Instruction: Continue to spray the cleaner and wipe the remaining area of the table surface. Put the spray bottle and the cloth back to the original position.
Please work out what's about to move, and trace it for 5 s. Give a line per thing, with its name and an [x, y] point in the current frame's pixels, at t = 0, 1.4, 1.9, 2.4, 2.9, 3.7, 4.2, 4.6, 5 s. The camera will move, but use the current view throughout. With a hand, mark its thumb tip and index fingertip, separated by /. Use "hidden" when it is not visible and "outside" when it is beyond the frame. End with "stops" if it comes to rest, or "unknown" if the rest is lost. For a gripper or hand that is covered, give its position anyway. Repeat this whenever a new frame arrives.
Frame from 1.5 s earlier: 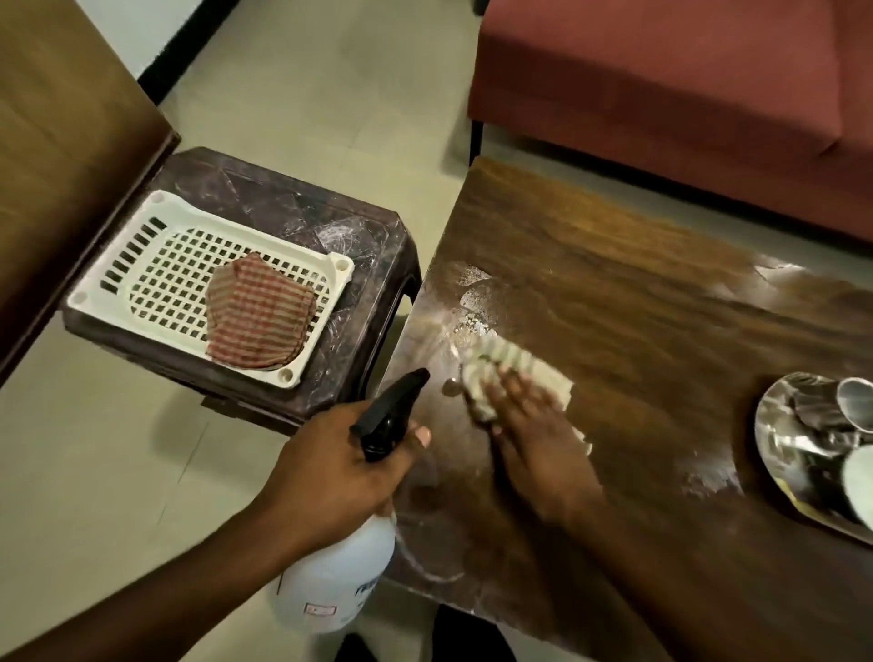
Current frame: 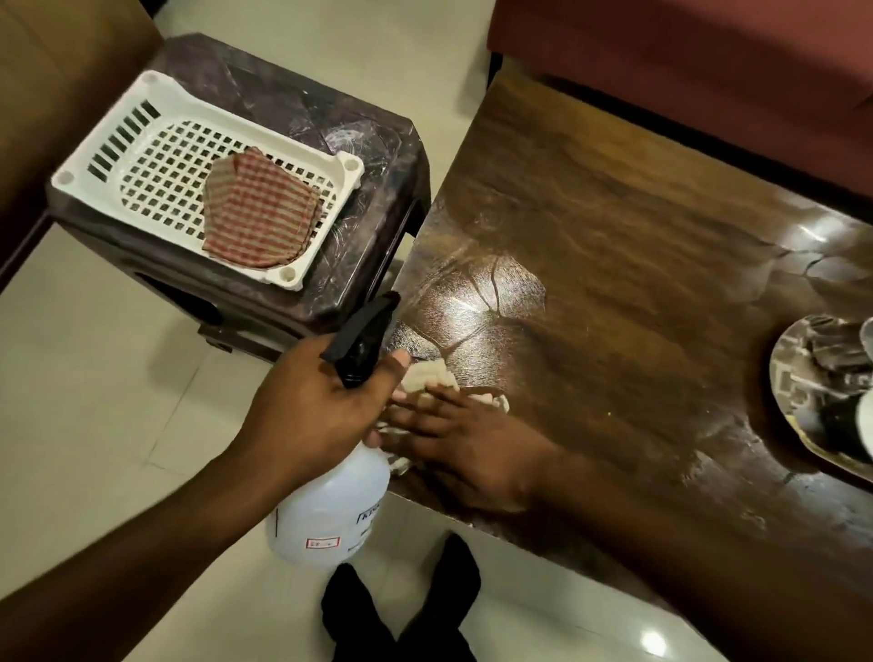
white spray bottle with black trigger: [336, 467] [323, 646] outside outside outside outside hidden hidden hidden
cream and dark checked cloth: [434, 399] [708, 520] [712, 541] [430, 486] [337, 404] [387, 461] hidden hidden hidden
left hand: [402, 351]/[390, 381] [454, 547]/[427, 548] outside [362, 578]/[333, 602] [273, 521]/[256, 544] [296, 496]/[289, 494] unknown
right hand: [422, 465]/[377, 429] [675, 551]/[693, 503] [701, 595]/[707, 538] [412, 540]/[399, 479] [331, 465]/[308, 421] [381, 509]/[357, 463] unknown

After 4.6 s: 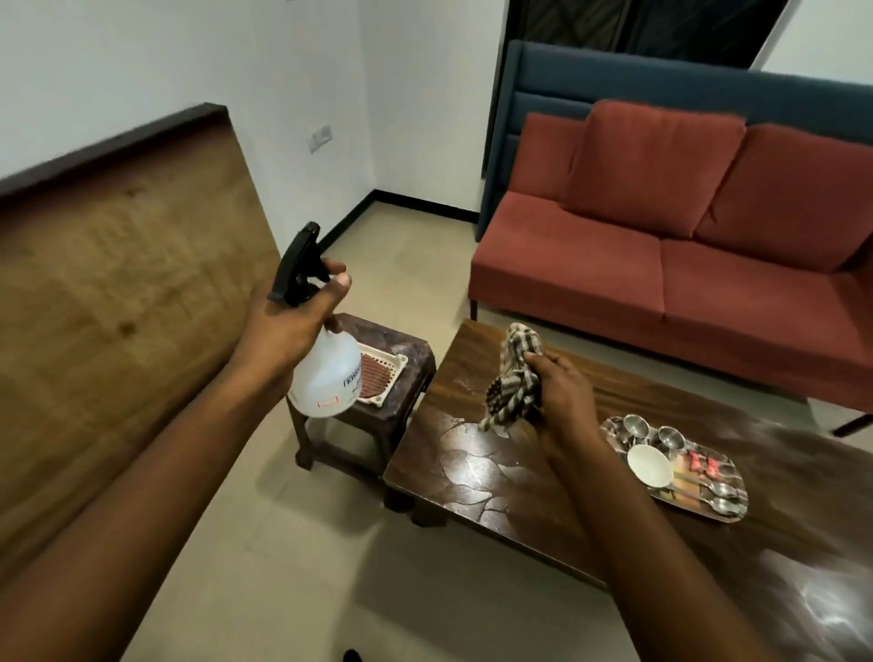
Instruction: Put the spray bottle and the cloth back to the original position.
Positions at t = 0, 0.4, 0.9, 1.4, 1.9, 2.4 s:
white spray bottle with black trigger: [321, 344] [262, 300] [272, 292] [311, 322] [320, 333] [325, 347]
cream and dark checked cloth: [514, 378] [407, 349] [366, 340] [363, 348] [364, 365] [359, 353]
left hand: [344, 276]/[343, 271] [276, 250]/[278, 243] [292, 255]/[294, 250] [326, 307]/[321, 314] [333, 322]/[328, 327] [337, 339]/[327, 346]
right hand: [526, 359]/[523, 354] [425, 337]/[403, 339] [362, 329]/[368, 334] [369, 344]/[365, 345] [376, 363]/[388, 361] [358, 364]/[372, 354]

